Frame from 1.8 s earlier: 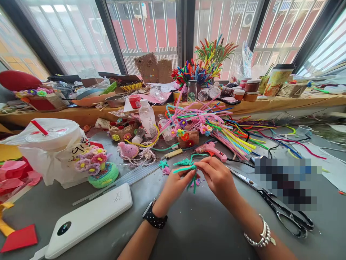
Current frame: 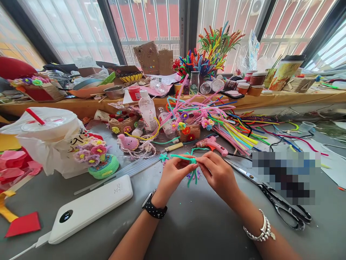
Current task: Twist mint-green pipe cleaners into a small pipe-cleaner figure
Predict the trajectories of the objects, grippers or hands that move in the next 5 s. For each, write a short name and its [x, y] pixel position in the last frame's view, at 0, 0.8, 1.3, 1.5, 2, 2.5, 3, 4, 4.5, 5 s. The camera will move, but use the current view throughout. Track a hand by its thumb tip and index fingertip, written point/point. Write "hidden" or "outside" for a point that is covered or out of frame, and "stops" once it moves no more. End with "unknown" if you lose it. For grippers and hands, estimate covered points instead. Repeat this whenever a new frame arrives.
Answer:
mint-green pipe-cleaner figure: [194, 161] [194, 161] [193, 159] [191, 156] [190, 156] [189, 155] [189, 156] [197, 166] [191, 160] [190, 155]
left hand: [198, 166]/[196, 160] [198, 166]/[199, 159] [197, 165]/[197, 157] [193, 161]/[193, 156] [194, 161]/[192, 156] [192, 160]/[190, 154] [189, 161]/[190, 155] [200, 172]/[197, 170] [193, 165]/[194, 159] [190, 159]/[191, 153]
right hand: [200, 163]/[195, 161] [201, 162]/[196, 162] [200, 162]/[196, 159] [199, 164]/[193, 157] [197, 171]/[190, 170] [199, 171]/[191, 168] [198, 164]/[193, 164] [203, 157]/[205, 164] [197, 164]/[198, 170] [196, 164]/[200, 170]

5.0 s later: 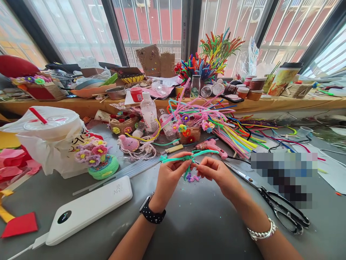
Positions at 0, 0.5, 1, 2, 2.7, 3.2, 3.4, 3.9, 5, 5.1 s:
mint-green pipe-cleaner figure: [191, 157] [190, 158] [191, 160] [191, 164] [201, 172] [198, 169] [194, 164] [196, 163] [195, 169] [195, 169]
left hand: [192, 161]/[192, 155] [189, 160]/[189, 156] [190, 163]/[193, 156] [189, 167]/[196, 161] [202, 178]/[202, 178] [199, 173]/[203, 168] [198, 168]/[198, 162] [197, 166]/[197, 160] [201, 172]/[193, 163] [202, 173]/[193, 164]
right hand: [197, 166]/[201, 172] [195, 172]/[196, 177] [195, 178]/[194, 181] [198, 176]/[196, 179] [204, 162]/[204, 169] [198, 171]/[199, 180] [207, 157]/[202, 157] [205, 163]/[199, 162] [197, 170]/[196, 170] [198, 169]/[198, 173]

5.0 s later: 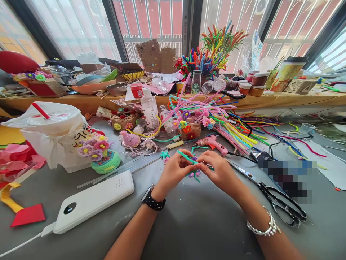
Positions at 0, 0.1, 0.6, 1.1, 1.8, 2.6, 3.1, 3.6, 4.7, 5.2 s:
mint-green pipe-cleaner figure: [195, 164] [195, 164] [203, 155] [194, 172] [197, 166] [197, 163] [195, 167] [205, 189] [197, 164] [195, 161]
left hand: [201, 167]/[193, 158] [202, 168]/[193, 159] [198, 167]/[196, 167] [193, 164]/[197, 164] [199, 166]/[201, 160] [201, 167]/[201, 163] [204, 171]/[198, 171] [205, 194]/[197, 183] [201, 170]/[193, 161] [201, 166]/[199, 160]
right hand: [197, 165]/[196, 165] [198, 164]/[198, 168] [207, 152]/[208, 159] [195, 169]/[198, 176] [199, 161]/[199, 167] [198, 165]/[196, 167] [198, 167]/[200, 169] [212, 174]/[215, 175] [201, 161]/[199, 162] [198, 164]/[195, 167]

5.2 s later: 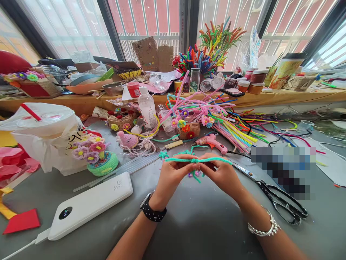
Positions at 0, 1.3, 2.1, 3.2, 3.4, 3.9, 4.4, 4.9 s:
mint-green pipe-cleaner figure: [195, 161] [192, 157] [190, 156] [188, 154] [189, 155] [195, 162] [198, 157] [198, 161]
left hand: [200, 166]/[198, 160] [192, 159]/[193, 156] [191, 158]/[190, 157] [189, 157]/[188, 153] [191, 159]/[189, 155] [195, 162]/[187, 157] [189, 163]/[191, 156] [195, 169]/[199, 168]
right hand: [197, 164]/[195, 167] [200, 159]/[194, 164] [194, 169]/[194, 172] [197, 167]/[189, 163] [202, 162]/[198, 157] [197, 163]/[194, 163] [203, 157]/[201, 160] [201, 160]/[200, 162]

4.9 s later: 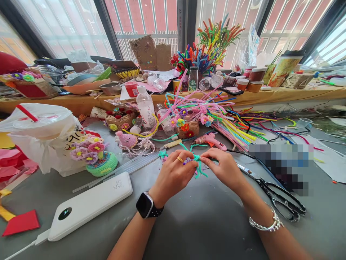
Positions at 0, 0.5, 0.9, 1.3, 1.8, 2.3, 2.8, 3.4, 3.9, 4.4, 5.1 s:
mint-green pipe-cleaner figure: [197, 160] [197, 164] [189, 179] [189, 187] [190, 186] [194, 164] [200, 156] [194, 159] stops
left hand: [194, 168]/[198, 167] [196, 168]/[198, 169] [193, 172]/[190, 175] [190, 175]/[185, 177] [191, 170]/[190, 168] [190, 160]/[190, 158] [193, 161]/[193, 165] [195, 163]/[194, 157] [194, 162]/[193, 159] [198, 166]/[193, 159] [195, 163]/[193, 161]
right hand: [201, 158]/[199, 161] [195, 167]/[194, 169] [192, 178]/[191, 181] [193, 186]/[192, 191] [193, 185]/[193, 190] [199, 164]/[198, 168] [204, 157]/[203, 162] [199, 162]/[195, 163] [200, 165]/[193, 157] [200, 163]/[193, 158] [197, 162]/[194, 164]

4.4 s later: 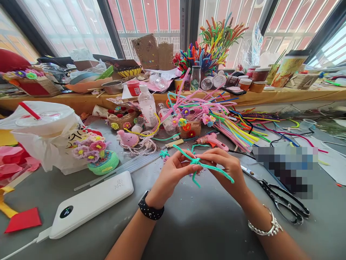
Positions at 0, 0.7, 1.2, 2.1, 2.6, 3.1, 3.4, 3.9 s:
left hand: [200, 166]/[195, 159] [197, 163]/[195, 161] [194, 161]/[191, 160] [197, 162]/[194, 160] [196, 160]/[194, 160] [195, 161]/[191, 160] [199, 166]/[197, 165] [193, 157]/[191, 155]
right hand: [202, 163]/[195, 158] [199, 162]/[196, 164] [206, 154]/[202, 151] [195, 166]/[194, 163] [196, 167]/[193, 158] [194, 170]/[191, 169] [199, 165]/[198, 167] [197, 167]/[194, 165]

